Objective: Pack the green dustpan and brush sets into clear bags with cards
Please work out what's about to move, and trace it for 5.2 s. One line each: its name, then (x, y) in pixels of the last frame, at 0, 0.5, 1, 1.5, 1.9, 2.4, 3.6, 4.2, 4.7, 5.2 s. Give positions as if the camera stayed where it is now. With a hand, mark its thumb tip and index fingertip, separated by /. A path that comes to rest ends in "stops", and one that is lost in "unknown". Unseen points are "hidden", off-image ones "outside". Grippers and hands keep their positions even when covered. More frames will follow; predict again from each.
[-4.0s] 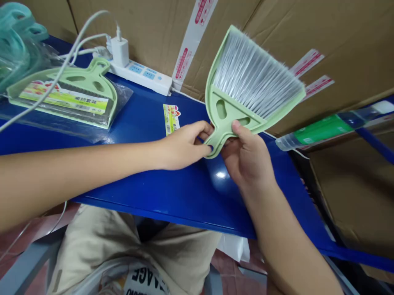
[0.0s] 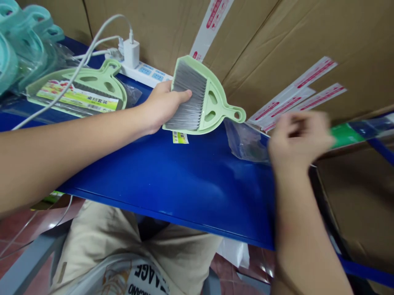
green dustpan and brush set: (201, 98) (203, 102) (204, 105) (204, 111) (204, 112) (208, 116) (205, 114) (204, 108) (204, 114) (215, 117)
clear plastic bag: (247, 143) (240, 137) (242, 142) (240, 137) (239, 134) (236, 134) (228, 125) (225, 126) (223, 127) (220, 120)
left hand: (195, 96)/(195, 91) (194, 101)/(197, 95) (198, 104)/(201, 99) (196, 108)/(201, 102) (202, 110)/(203, 102) (203, 115)/(207, 104) (197, 108)/(200, 105) (197, 102)/(198, 99) (197, 108)/(197, 103) (195, 105)/(188, 98)
right hand: (274, 115)/(267, 122) (237, 140)/(243, 123) (244, 138)/(242, 131) (241, 134)/(244, 134) (244, 131)/(245, 133) (233, 132)/(233, 134) (245, 131)/(251, 133) (237, 130)/(240, 135) (232, 135)/(235, 137) (247, 125)/(247, 131)

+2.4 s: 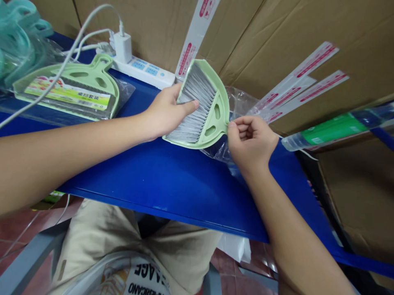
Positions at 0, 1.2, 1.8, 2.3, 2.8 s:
green dustpan and brush set: (202, 110) (199, 108) (198, 101) (198, 108) (211, 112)
clear plastic bag: (230, 127) (224, 119) (220, 120) (217, 121) (214, 113)
left hand: (197, 109)/(201, 97) (190, 102)/(194, 99) (190, 96)/(191, 93) (190, 102)/(190, 97) (188, 99)/(181, 92)
right hand: (228, 126)/(228, 128) (242, 125)/(247, 127) (233, 124)/(236, 129) (227, 129)/(231, 132) (243, 119)/(243, 124)

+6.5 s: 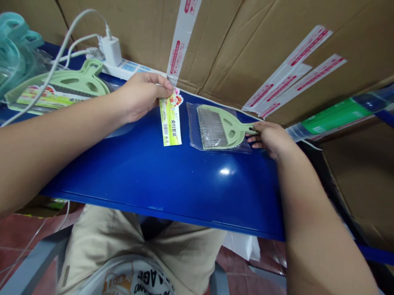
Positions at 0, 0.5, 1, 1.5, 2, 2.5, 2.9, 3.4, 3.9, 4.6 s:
green dustpan and brush set: hidden (211, 125) (211, 125) (211, 125) (211, 125) (211, 125) (211, 125) (211, 125) (211, 125) (210, 140)
clear plastic bag: hidden (220, 129) (220, 129) (220, 129) (204, 130) (203, 132) (197, 136) (195, 140) (203, 140) (209, 141)
yellow-green label card: (171, 119) (187, 127) (202, 136) (189, 117) (181, 129) (185, 132) (182, 142) (190, 136) (198, 138) (204, 139)
left hand: (171, 94)/(171, 90) (183, 110)/(192, 101) (199, 118)/(205, 106) (186, 100)/(184, 88) (183, 110)/(186, 108) (185, 117)/(189, 113) (184, 128)/(188, 123) (185, 133)/(190, 118) (193, 135)/(195, 118) (195, 135)/(202, 122)

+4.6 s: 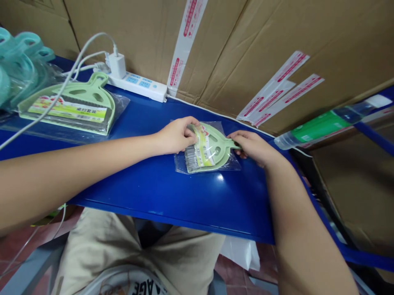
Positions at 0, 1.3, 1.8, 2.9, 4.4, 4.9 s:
green dustpan and brush set: (208, 148) (209, 149) (209, 149) (221, 144) (263, 161) hidden
clear plastic bag: (207, 148) (208, 149) (208, 149) (215, 146) (261, 166) hidden
yellow-green label card: (202, 147) (202, 147) (202, 147) (218, 144) (263, 164) hidden
left hand: (194, 143)/(200, 131) (192, 147)/(194, 130) (187, 147)/(193, 131) (178, 146)/(181, 144) (189, 156)/(194, 155) (189, 155)/(193, 155)
right hand: (229, 141)/(226, 141) (227, 139)/(225, 142) (229, 140)/(227, 141) (243, 139)/(245, 133) (263, 137)/(257, 139) unknown

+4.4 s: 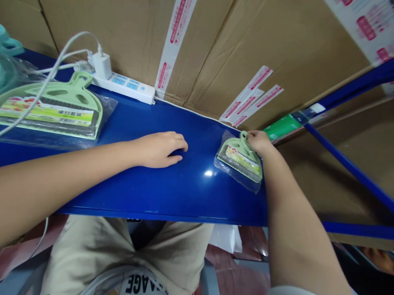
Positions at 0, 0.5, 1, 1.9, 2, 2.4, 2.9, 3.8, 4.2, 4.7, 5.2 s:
green dustpan and brush set: (242, 157) hidden hidden (247, 148) (246, 147) (246, 146) (243, 145) (244, 145) (247, 148) stops
clear plastic bag: (240, 161) hidden hidden (246, 151) (246, 150) (244, 147) (242, 147) (244, 146) (246, 150) stops
yellow-green label card: (242, 160) hidden hidden (247, 151) (247, 150) (246, 150) (242, 148) (243, 148) (247, 152) stops

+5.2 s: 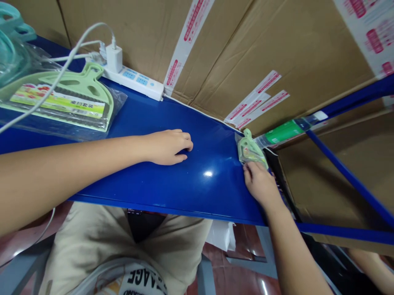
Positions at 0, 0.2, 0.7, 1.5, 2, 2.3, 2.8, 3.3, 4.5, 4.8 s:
green dustpan and brush set: (252, 151) (243, 147) (243, 145) (248, 138) (255, 147) (254, 146) (255, 153) stops
clear plastic bag: (251, 152) (242, 149) (242, 147) (242, 138) (254, 148) (252, 147) (255, 156) stops
yellow-green label card: (252, 155) (243, 151) (244, 149) hidden hidden hidden (256, 156) stops
bagged green dustpan set with card: (63, 99) (63, 99) (63, 99) (63, 99) (63, 99) (63, 99) (63, 99) (63, 99) (113, 121) (154, 146)
left hand: (184, 157)/(186, 154) (184, 157)/(186, 154) (184, 156)/(187, 154) (185, 156)/(186, 155) (186, 156)/(188, 154) (186, 156)/(187, 155) (184, 133)/(183, 132) (118, 79)/(105, 62) (152, 117)/(156, 107) (187, 126)/(190, 123)
right hand: (244, 168)/(239, 170) (238, 166)/(231, 167) (238, 161)/(234, 162) (223, 145)/(228, 146) (234, 141)/(234, 141) (236, 142)/(239, 143) (196, 140)/(197, 139) (192, 141)/(189, 141) (189, 139)/(190, 142) (188, 134)/(188, 137)

